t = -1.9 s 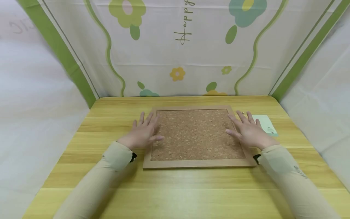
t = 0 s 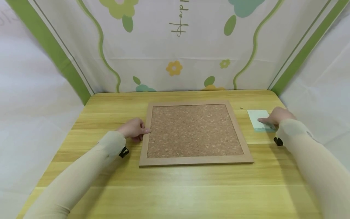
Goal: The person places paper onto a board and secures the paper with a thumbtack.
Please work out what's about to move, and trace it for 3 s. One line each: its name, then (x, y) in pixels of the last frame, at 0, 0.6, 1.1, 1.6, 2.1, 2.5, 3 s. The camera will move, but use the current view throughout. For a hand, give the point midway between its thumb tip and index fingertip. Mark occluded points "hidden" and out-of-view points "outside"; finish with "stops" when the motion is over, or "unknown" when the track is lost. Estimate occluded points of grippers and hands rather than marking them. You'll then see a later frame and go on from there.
pale green note paper: (261, 120) (258, 119) (258, 113) (247, 110) (232, 112) (219, 115) (203, 120)
right hand: (268, 123) (268, 121) (270, 112) (259, 107) (244, 107) (230, 110) (214, 116)

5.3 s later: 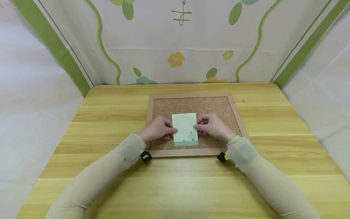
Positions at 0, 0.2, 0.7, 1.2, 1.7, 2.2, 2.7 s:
right hand: (195, 128) (196, 129) (197, 130) (196, 130) (196, 127) (211, 110) (243, 94)

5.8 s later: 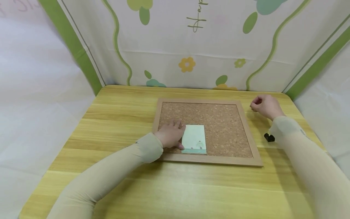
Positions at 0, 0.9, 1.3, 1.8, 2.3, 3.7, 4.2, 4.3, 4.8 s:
small metal thumbtack: (251, 106) (227, 110) (214, 118) (202, 130) (199, 136) (196, 134) (194, 133) stops
right hand: (254, 105) (228, 110) (214, 120) (202, 131) (197, 138) (197, 136) (196, 134) stops

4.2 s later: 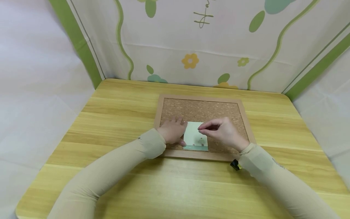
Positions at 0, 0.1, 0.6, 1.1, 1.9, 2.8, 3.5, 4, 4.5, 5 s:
small metal thumbtack: (199, 130) (199, 130) (197, 129) (203, 120) (192, 122) stops
right hand: (200, 131) (200, 131) (199, 131) (204, 121) (193, 122) (191, 125) stops

